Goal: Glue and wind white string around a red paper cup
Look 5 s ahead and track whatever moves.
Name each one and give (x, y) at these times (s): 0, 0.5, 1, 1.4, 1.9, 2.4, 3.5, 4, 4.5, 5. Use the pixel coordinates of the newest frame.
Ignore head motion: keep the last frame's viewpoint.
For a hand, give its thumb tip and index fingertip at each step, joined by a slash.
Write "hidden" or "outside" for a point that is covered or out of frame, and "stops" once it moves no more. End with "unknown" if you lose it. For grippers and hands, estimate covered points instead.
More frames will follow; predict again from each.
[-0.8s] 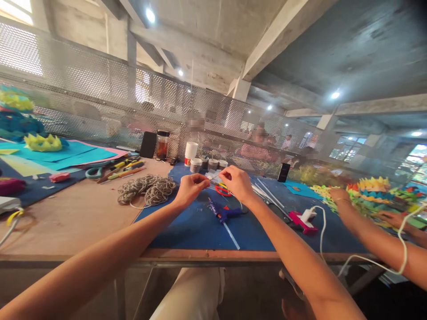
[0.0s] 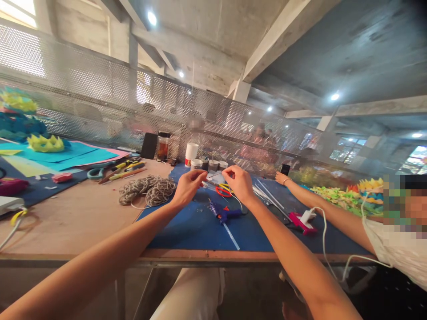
string-wrapped paper cup with white rim: (196, 164) (189, 186) (190, 184) (194, 184) stops
short thin bent wire: (215, 174) (221, 173) (207, 174) (204, 177) (203, 177) (202, 177) (201, 177) (200, 177) (198, 178) (197, 176)
left hand: (207, 173)/(208, 174) (196, 189)/(187, 170) (197, 192)/(190, 175) (200, 193)/(196, 176) stops
right hand: (225, 173)/(224, 176) (225, 170)/(225, 173) (211, 165)/(211, 168) (207, 169)/(206, 172) (206, 173)/(204, 175) (206, 176)/(202, 178) (205, 175)/(202, 177) (205, 176)/(202, 178) (202, 175)/(199, 177) (200, 174)/(197, 175)

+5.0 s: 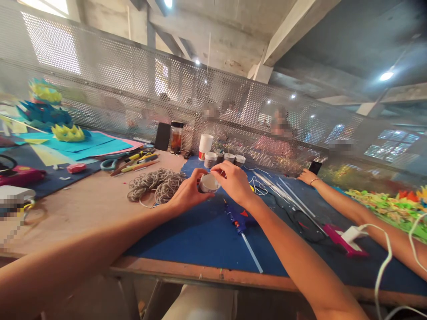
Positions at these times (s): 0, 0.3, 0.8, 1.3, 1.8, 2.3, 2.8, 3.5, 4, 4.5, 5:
string-wrapped paper cup with white rim: (208, 185) (208, 182) (208, 181) (209, 182) (209, 181) (208, 181) (209, 181) (189, 214) (188, 218) (189, 213) (211, 180)
blue hot glue gun: (238, 220) (238, 220) (238, 220) (238, 220) (238, 220) (238, 220) (238, 220) (238, 220) (239, 220) (251, 197) (254, 168)
left hand: (214, 194)/(209, 175) (214, 193)/(207, 174) (214, 192)/(207, 171) (213, 192)/(208, 171) (213, 192)/(207, 171) (214, 192)/(207, 170) (214, 192)/(207, 169) (201, 228)/(186, 193) (199, 235)/(188, 199) (200, 229)/(192, 195) (221, 194)/(210, 168)
right hand: (214, 171)/(211, 173) (217, 176)/(216, 175) (219, 174)/(215, 172) (219, 173)/(213, 170) (219, 173)/(213, 169) (219, 171)/(215, 170) (246, 184)/(239, 182) (266, 225)/(256, 210) (252, 227)/(243, 212) (254, 213)/(253, 197) (248, 176)/(244, 172)

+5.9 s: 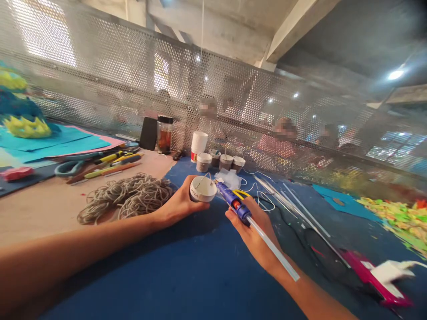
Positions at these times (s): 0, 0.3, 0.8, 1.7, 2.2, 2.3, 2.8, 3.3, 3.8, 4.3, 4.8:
string-wrapped paper cup with white rim: (202, 191) (202, 191) (203, 193) (203, 194) (203, 194) (203, 194) (201, 195) (200, 204) stops
left hand: (210, 204)/(205, 180) (211, 204)/(205, 182) (213, 207)/(207, 184) (213, 208)/(206, 180) (212, 209)/(206, 182) (212, 209)/(206, 181) (208, 209)/(204, 184) (202, 180)/(201, 180) (202, 176)/(201, 181) (201, 177)/(200, 180) (204, 180)/(203, 184)

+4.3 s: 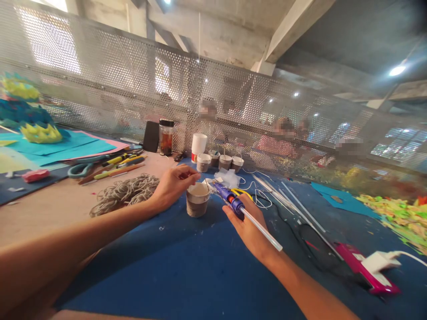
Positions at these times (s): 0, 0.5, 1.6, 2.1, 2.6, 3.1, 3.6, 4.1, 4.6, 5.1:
short thin bent wire: (203, 180) (203, 182) (204, 181) (203, 184) (204, 185) (204, 185) (205, 186) (207, 188) stops
blue hot glue gun: (230, 199) (227, 202) (228, 204) (223, 206) (223, 208) stops
left hand: (200, 175)/(199, 179) (202, 178)/(202, 182) (201, 208)/(198, 184) (200, 208)/(197, 183) stops
right hand: (227, 207)/(230, 207) (224, 210)/(226, 208) (225, 212)/(228, 213) (221, 215)/(226, 218) (221, 217)/(227, 219) stops

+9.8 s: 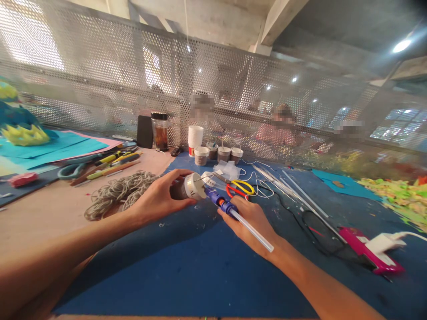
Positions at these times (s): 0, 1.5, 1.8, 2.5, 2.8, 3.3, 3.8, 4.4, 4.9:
string-wrapped paper cup with white rim: (189, 188) (191, 188) (192, 188) (193, 192) (193, 193) (193, 193) (192, 193) (191, 194) (186, 196)
short thin bent wire: (205, 177) (200, 174) (200, 172) (200, 173) (200, 173) (200, 175) (198, 176) (198, 173) (191, 168)
blue hot glue gun: (222, 202) (224, 197) (226, 197) (230, 196) stops
left hand: (195, 200)/(194, 175) (198, 196)/(196, 179) (197, 194)/(196, 180) (195, 197)/(199, 181) (194, 200)/(199, 182) stops
right hand: (223, 211)/(229, 215) (224, 208)/(230, 211) (224, 206)/(226, 205) (228, 205)/(228, 205) (229, 206)/(229, 206) (228, 206)/(230, 209) (228, 207)/(230, 209) (228, 207)/(228, 206) (227, 208)/(227, 205)

